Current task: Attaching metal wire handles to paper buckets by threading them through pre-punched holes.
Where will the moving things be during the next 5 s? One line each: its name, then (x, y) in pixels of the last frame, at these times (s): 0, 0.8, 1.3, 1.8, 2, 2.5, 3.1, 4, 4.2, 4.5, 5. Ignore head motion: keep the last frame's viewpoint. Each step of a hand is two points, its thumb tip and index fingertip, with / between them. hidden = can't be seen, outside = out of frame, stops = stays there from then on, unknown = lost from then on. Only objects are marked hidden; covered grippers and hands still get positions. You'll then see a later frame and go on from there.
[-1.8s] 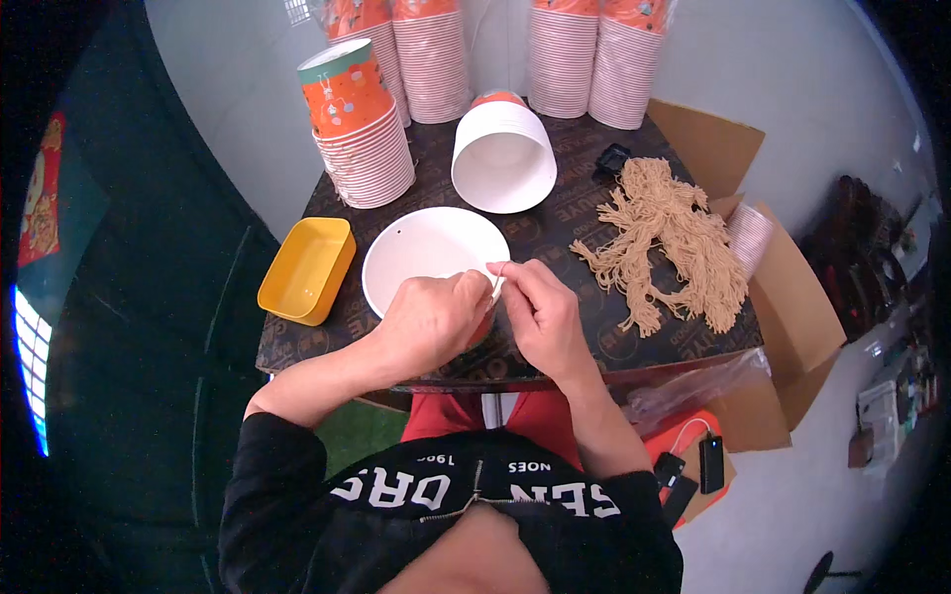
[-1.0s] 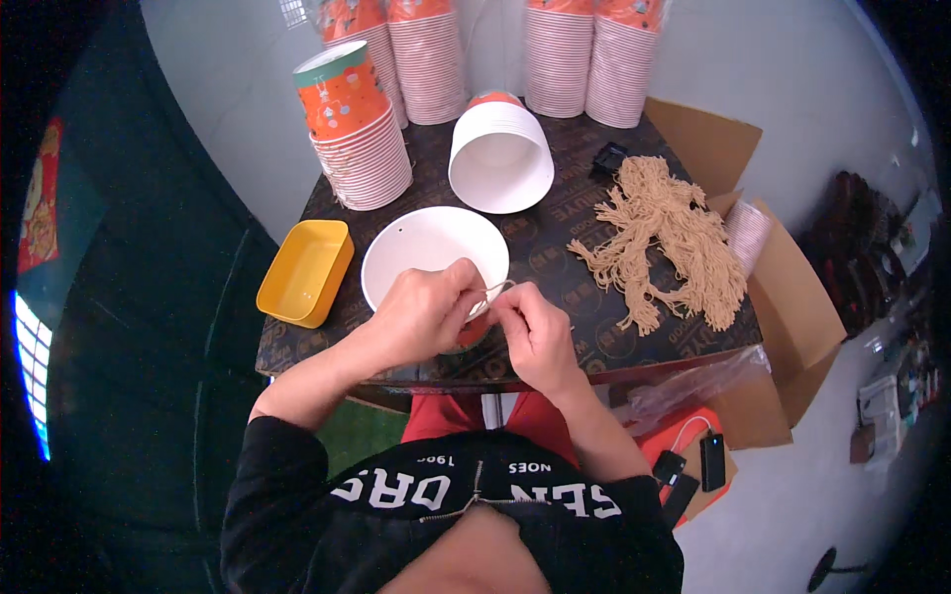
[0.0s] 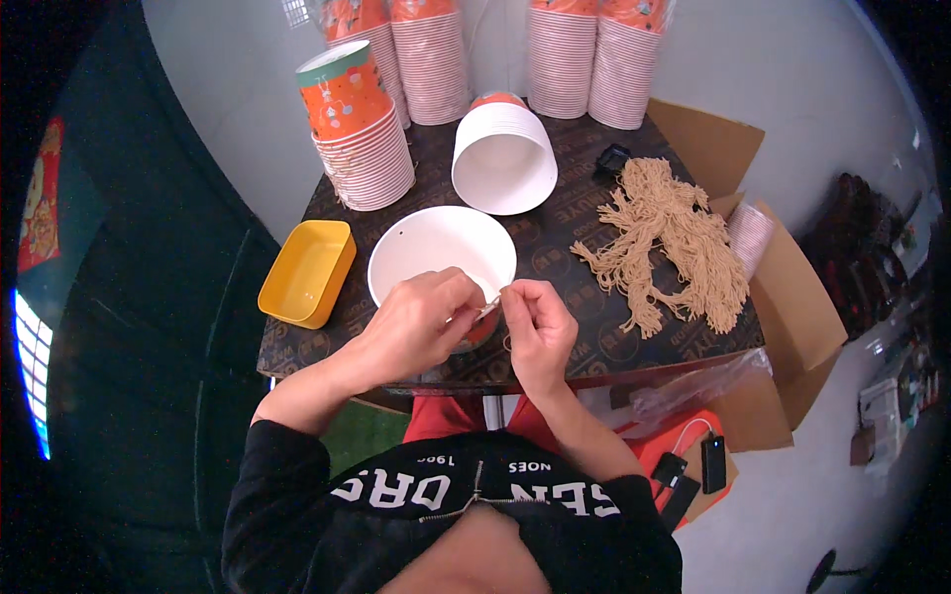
orange paper bucket with white interior: (443, 270) (442, 269) (445, 267) (444, 268) (446, 270) (444, 272) (451, 282) (466, 272) stops
tan twine handle: (498, 297) (493, 298) (490, 297) (495, 291) (521, 309) (541, 323) (572, 329) (557, 263) (557, 276) (532, 270) (531, 269)
left hand: (469, 316)/(468, 307) (476, 313)/(476, 305) (475, 294)/(474, 288) (481, 307)/(479, 300) (475, 307)/(474, 302) (467, 310)/(462, 308) (369, 300)/(391, 289) (545, 378)/(535, 357) (535, 373)/(528, 369) (514, 375)/(511, 371) (412, 325)/(419, 295)
right hand: (504, 294)/(505, 290) (496, 300)/(497, 292) (497, 300)/(495, 298) (504, 301)/(499, 296) (540, 302)/(543, 284) (577, 311)/(579, 302) (597, 348)/(586, 362) (605, 279)/(588, 300) (594, 298)/(569, 297) (522, 366)/(524, 335) (522, 350)/(527, 347)

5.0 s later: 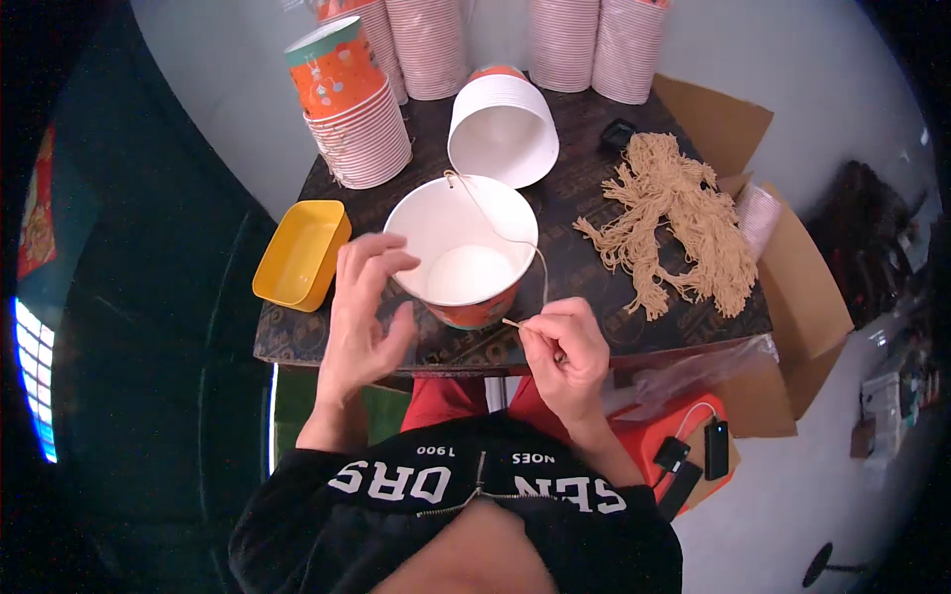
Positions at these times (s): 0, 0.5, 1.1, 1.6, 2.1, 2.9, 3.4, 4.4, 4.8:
orange paper bucket with white interior: (462, 251) (446, 258) stops
tan twine handle: (530, 247) (518, 232) (517, 233) (519, 231) (519, 231) (516, 230) (518, 233) (510, 244) (460, 232)
left hand: (405, 306)/(411, 276) (446, 320)/(434, 316) (407, 302)/(403, 296) (453, 290)/(470, 270) (468, 297)/(487, 281) (477, 301)/(494, 289) (475, 285)/(473, 282) (499, 291)/(502, 293) (501, 293)/(496, 294)
right hand: (522, 333)/(527, 329) (514, 331)/(523, 332) (505, 321)/(513, 322) (502, 312)/(508, 311) (496, 318)/(502, 314) (496, 315)/(502, 309) (498, 317)/(506, 307) (545, 275)/(540, 258) (527, 256)/(521, 236)

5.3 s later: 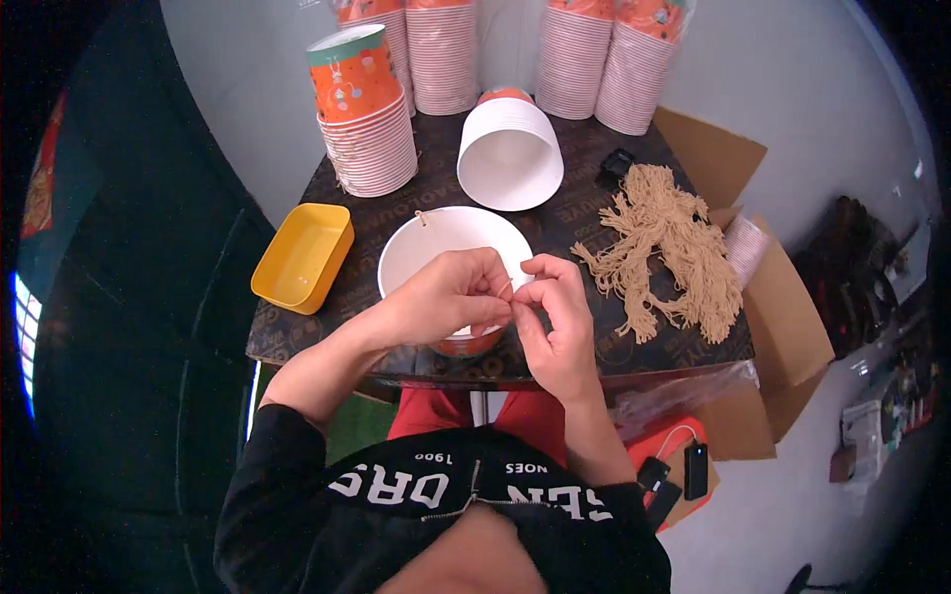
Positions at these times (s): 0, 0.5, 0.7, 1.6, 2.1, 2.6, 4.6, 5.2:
tan twine handle: (508, 281) (500, 281) (500, 283) (458, 260) (488, 309) (488, 296) (488, 314) (501, 302)
left hand: (504, 313)/(501, 304) (500, 311)/(493, 298) (497, 315)/(492, 303) (488, 315)/(499, 299) (481, 301)/(475, 301) (480, 288)/(469, 294) (478, 313)/(473, 309) (489, 314)/(485, 307)
right hand: (518, 309)/(521, 296) (512, 316)/(520, 315) (515, 313)/(520, 309) (507, 309)/(506, 298) (508, 314)/(516, 309) (513, 330)/(512, 324) (514, 320)/(520, 317) (508, 327)/(515, 324)

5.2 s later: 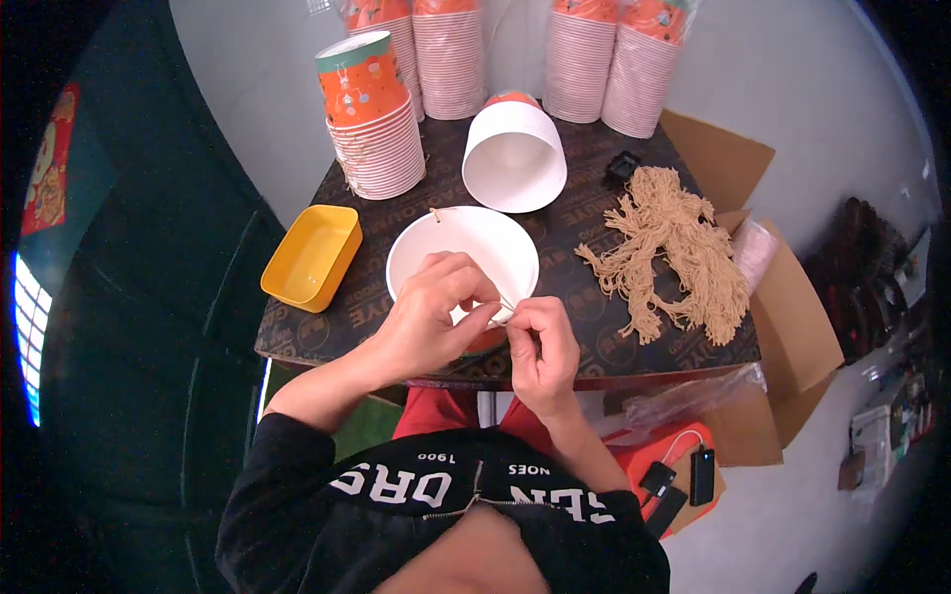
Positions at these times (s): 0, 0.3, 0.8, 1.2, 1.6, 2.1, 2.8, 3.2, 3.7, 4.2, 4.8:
orange paper bucket with white interior: (462, 276) (464, 275) (463, 273) (464, 272) (471, 271) (472, 271) (486, 274) (484, 272) (417, 246) (230, 89) (270, 37)
tan twine handle: (502, 300) (497, 281) (494, 279) (498, 281) (498, 280) (498, 282) (541, 282) (535, 277) (489, 178) hidden hidden
left hand: (489, 311)/(485, 304) (479, 333)/(483, 326) (482, 339)/(486, 331) (483, 326)/(485, 318) (479, 320)/(484, 316) (479, 330)/(484, 326) (463, 338)/(469, 334) (428, 265)/(409, 288) (342, 227)/(326, 239) (242, 79)/(242, 78) (307, 32)/(305, 35)
right hand: (508, 324)/(515, 321) (510, 317)/(519, 317) (505, 317)/(510, 315) (498, 328)/(503, 320) (503, 328)/(507, 326) (510, 322)/(514, 324) (546, 304)/(548, 312) (603, 315)/(601, 302) (614, 324)/(607, 317) (606, 325)/(600, 320) (599, 330)/(593, 325)

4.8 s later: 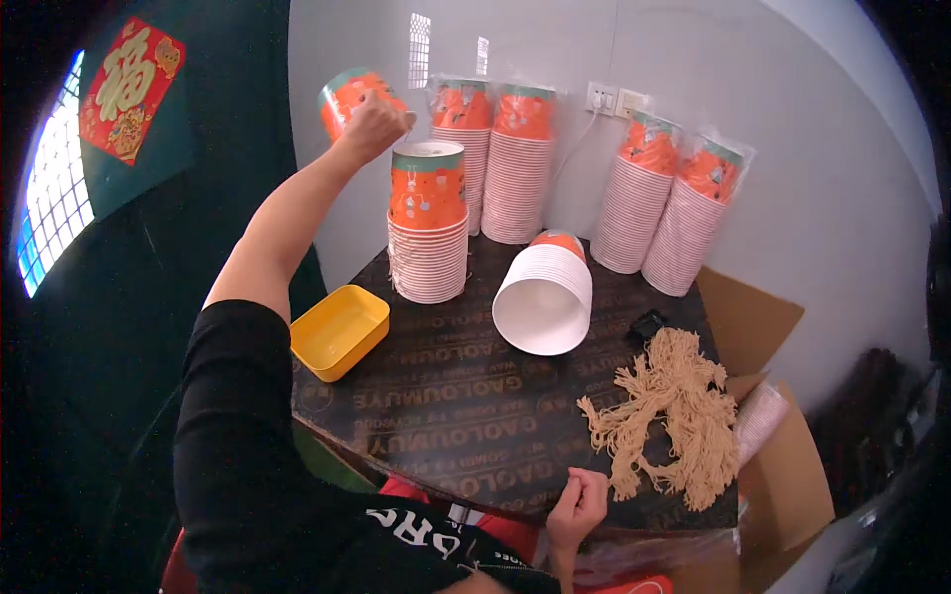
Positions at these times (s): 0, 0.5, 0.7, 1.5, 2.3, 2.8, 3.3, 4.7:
orange paper bucket with white interior: (361, 110) (408, 116) (423, 124) (427, 175) (428, 187) stops
orange paper bucket with white interior: (541, 312) (541, 312) (541, 312) (541, 312) (541, 309) (548, 316) (536, 318) (477, 375)
left hand: (394, 120)/(391, 121) (447, 131)/(438, 128) (459, 146)/(450, 141) (439, 166)/(438, 137) (497, 313)/(488, 305) (507, 324)/(504, 313) (500, 323)/(494, 317) (389, 393)/(393, 395)
right hand: (578, 479)/(574, 473) (574, 480)/(569, 473) (572, 479)/(567, 473) (569, 474)/(566, 468) (578, 382)/(583, 371) (590, 342)/(600, 342) (570, 350)/(568, 350) (620, 488)/(622, 484)

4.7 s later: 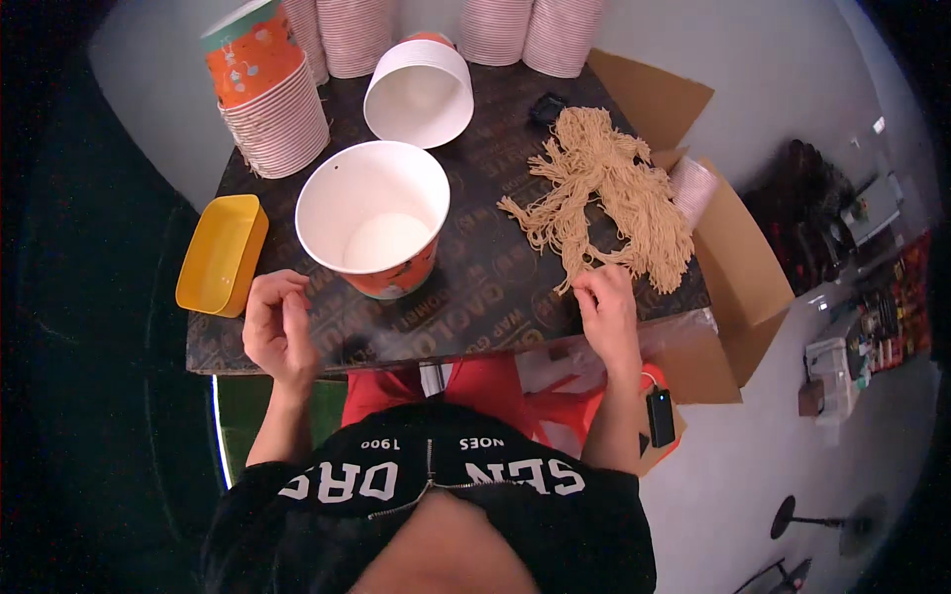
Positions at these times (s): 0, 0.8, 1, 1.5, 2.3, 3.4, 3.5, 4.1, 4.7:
tan twine handle: (566, 284) (561, 286) (561, 286) (561, 285) (507, 269) (489, 278) (485, 285) (499, 305) (503, 274)
left hand: (291, 292)/(296, 291) (315, 300)/(325, 303) (318, 304)/(326, 307) (332, 309)/(338, 313) (348, 324)/(353, 328) (401, 317)/(400, 351) (399, 319)/(396, 349) (399, 351)/(396, 348) (336, 269)/(333, 267)
right hand: (581, 289)/(582, 284) (570, 282)/(571, 280) (565, 282)/(566, 280) (562, 281)/(566, 278) (458, 323)/(453, 313) (408, 339)/(412, 334) (407, 340)/(411, 337) (422, 349)/(425, 347) (445, 271)/(448, 273)

